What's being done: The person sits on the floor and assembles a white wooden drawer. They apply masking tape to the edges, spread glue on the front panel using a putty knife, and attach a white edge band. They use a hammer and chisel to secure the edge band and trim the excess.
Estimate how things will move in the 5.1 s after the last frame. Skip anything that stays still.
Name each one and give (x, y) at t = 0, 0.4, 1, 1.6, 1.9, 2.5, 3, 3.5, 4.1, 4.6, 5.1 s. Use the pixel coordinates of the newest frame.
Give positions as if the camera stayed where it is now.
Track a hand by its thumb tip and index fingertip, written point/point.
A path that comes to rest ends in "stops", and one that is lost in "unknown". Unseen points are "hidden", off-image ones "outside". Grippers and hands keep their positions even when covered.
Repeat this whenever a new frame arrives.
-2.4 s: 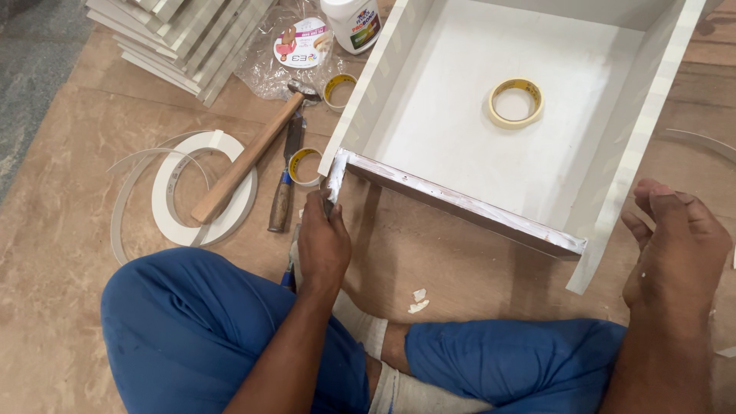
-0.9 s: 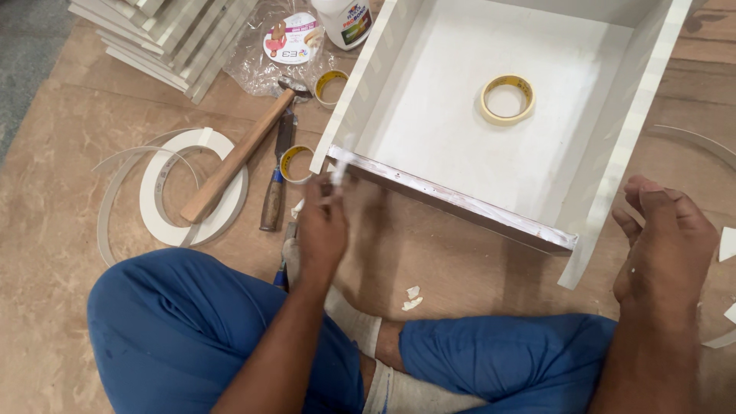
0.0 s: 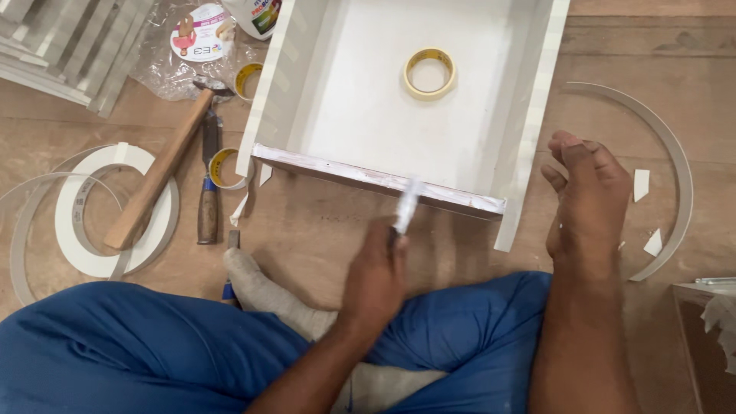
glue-coated metal putty knife: (404, 214) (470, 232) (403, 162) outside outside outside stops
left hand: (404, 240)/(396, 223) (455, 264)/(451, 242) (393, 195)/(381, 177) outside outside (351, 205)/(326, 145) (321, 215)/(301, 166) (322, 210)/(297, 154) (393, 308)/(423, 256) (402, 345)/(420, 298) (442, 344)/(405, 248)
right hand: (570, 144)/(559, 142) (572, 142)/(559, 143) (579, 148)/(565, 142) (575, 150)/(565, 154) (575, 153)/(569, 153) (491, 182)/(481, 167) (479, 189)/(465, 183) (481, 185)/(468, 182) (513, 200)/(423, 170) (474, 221)/(394, 183) (497, 241)/(426, 181)

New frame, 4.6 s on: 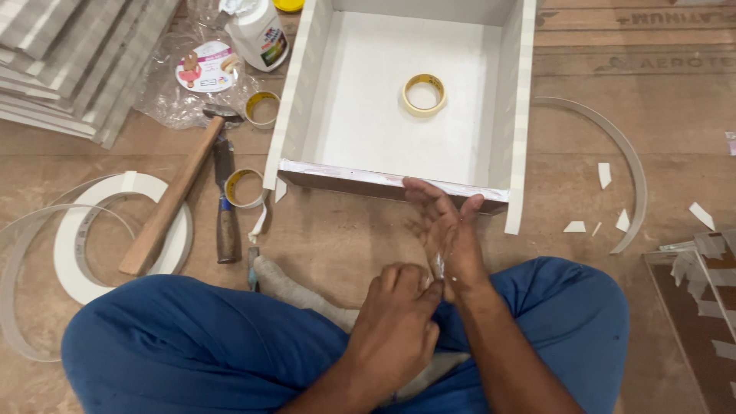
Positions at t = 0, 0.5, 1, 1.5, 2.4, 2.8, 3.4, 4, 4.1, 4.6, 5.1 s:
cut strip of white edge band: (628, 149) (628, 149) (628, 149) (628, 149) (424, 233) (354, 262) (379, 223) (378, 181) (377, 181) (373, 174) (376, 174)
left hand: (431, 321)/(441, 277) (470, 307)/(424, 236) (408, 269)/(380, 230) (347, 202)/(331, 175) (302, 168)/(349, 176) (284, 263)/(283, 266) (265, 219)/(268, 217) (261, 166)/(264, 160) (263, 164)/(265, 157) (261, 159)/(263, 153) (258, 158)/(259, 152)
right hand: (486, 197)/(407, 183) (499, 218)/(430, 182) (426, 248)/(376, 233) (468, 295)/(428, 291) (561, 205)/(554, 197) (464, 242)/(464, 231) (508, 232)/(516, 235) (527, 198)/(525, 204) (528, 198)/(526, 204) (530, 193)/(527, 195) (528, 191)/(523, 192)

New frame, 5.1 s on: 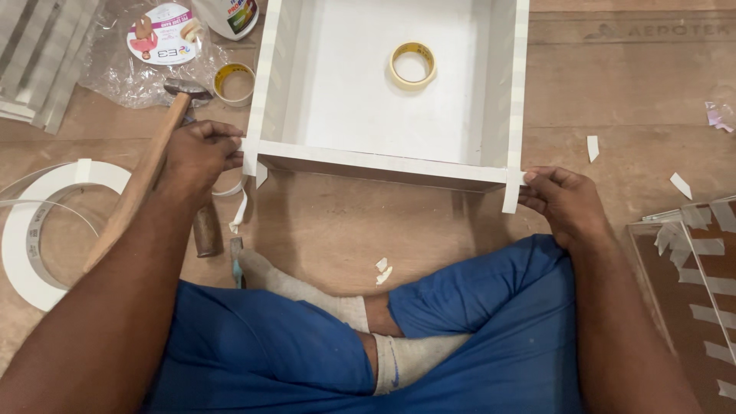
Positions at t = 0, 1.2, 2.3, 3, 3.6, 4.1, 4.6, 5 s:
cut strip of white edge band: (382, 162) (387, 161) (383, 155) (393, 161) (393, 159) (391, 156) (404, 153) (404, 153)
cream masking tape roll: (412, 67) (412, 67) (412, 67) (412, 67) (412, 67) (412, 67) (412, 67) (404, 83)
left hand: (238, 142)/(239, 135) (284, 157)/(291, 144) (365, 207)/(369, 156) (402, 201)/(404, 159) (311, 183)/(289, 138) (294, 185)/(279, 140) (399, 111)/(400, 78) (404, 103)/(404, 97)
right hand: (531, 174)/(525, 175) (479, 182)/(482, 166) (413, 224)/(432, 163) (424, 207)/(430, 162) (446, 215)/(490, 162) (485, 222)/(505, 165) (463, 186)/(470, 161) (483, 181)/(489, 159)

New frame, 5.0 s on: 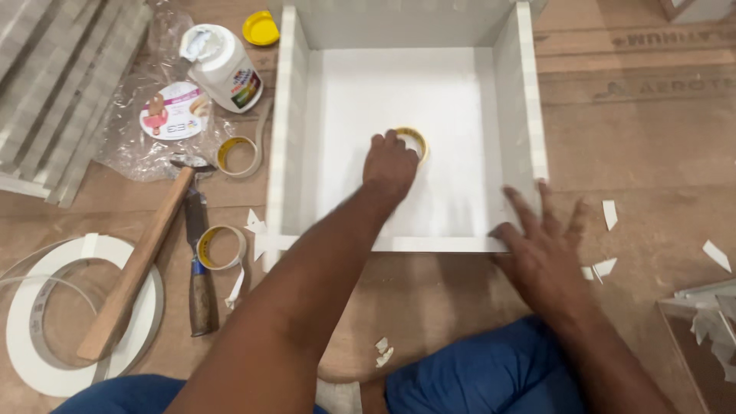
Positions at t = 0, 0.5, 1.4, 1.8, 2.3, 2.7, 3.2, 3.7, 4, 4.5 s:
cream masking tape roll: (407, 146) (182, 233) (269, 229) (256, 242) (300, 299) (302, 301) (275, 296) (286, 281) (287, 279) (311, 272)
left hand: (407, 167)/(407, 159) (253, 232)/(208, 206) (286, 233)/(300, 210) (289, 238)/(268, 208) (337, 303)/(344, 277) (341, 307)/(345, 288) (312, 280)/(322, 286) (309, 262)/(320, 268) (309, 258)/(321, 267) (321, 239)/(330, 260)
right hand: (492, 257)/(497, 234) (521, 238)/(529, 215) (528, 239)/(542, 220) (527, 232)/(542, 215) (395, 268)/(400, 217) (344, 245)/(347, 241) (308, 219)/(331, 226) (301, 205)/(313, 211) (302, 205)/(318, 212) (313, 227)/(319, 227)

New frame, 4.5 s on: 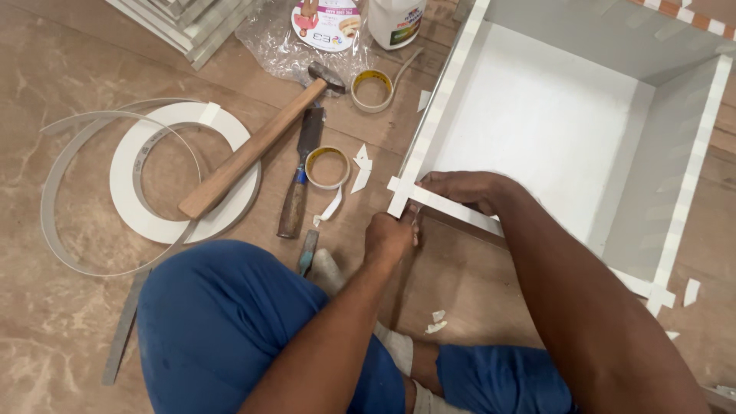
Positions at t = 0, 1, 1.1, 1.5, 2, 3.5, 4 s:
cream masking tape roll: (408, 233) (418, 261) (419, 251) (455, 236) (427, 241) (463, 245) (459, 256)
left hand: (414, 208)/(413, 231) (421, 224)/(427, 240) (426, 235)/(428, 249) (461, 242)/(459, 247) (438, 227)/(441, 251) (476, 252)/(482, 250) (467, 243)/(474, 258)
right hand: (416, 194)/(415, 196) (410, 198)/(428, 184) (418, 203)/(433, 181) (469, 200)/(470, 202) (451, 189)/(462, 193) (473, 232)/(477, 220) (480, 194)/(489, 203)

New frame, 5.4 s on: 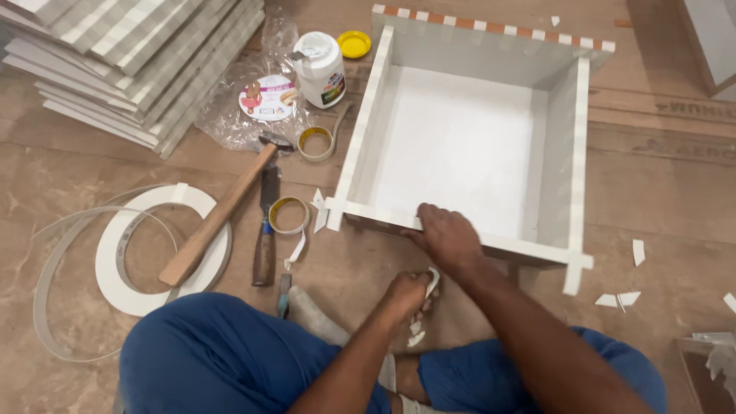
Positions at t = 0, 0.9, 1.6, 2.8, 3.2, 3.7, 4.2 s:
cream masking tape roll: (427, 290) (420, 254) (416, 265) (443, 262) (441, 272) (436, 280) (440, 280)
left hand: (429, 275)/(435, 293) (430, 256)/(436, 255) (421, 240)/(423, 262) (451, 270)/(460, 268) (446, 256)/(455, 275) (442, 250)/(445, 274) (444, 250)/(451, 271)
right hand: (405, 234)/(423, 219) (424, 228)/(431, 225) (419, 219)/(425, 226) (444, 250)/(449, 236) (452, 212)/(459, 220) (439, 232)/(444, 235) (445, 246)/(463, 233)

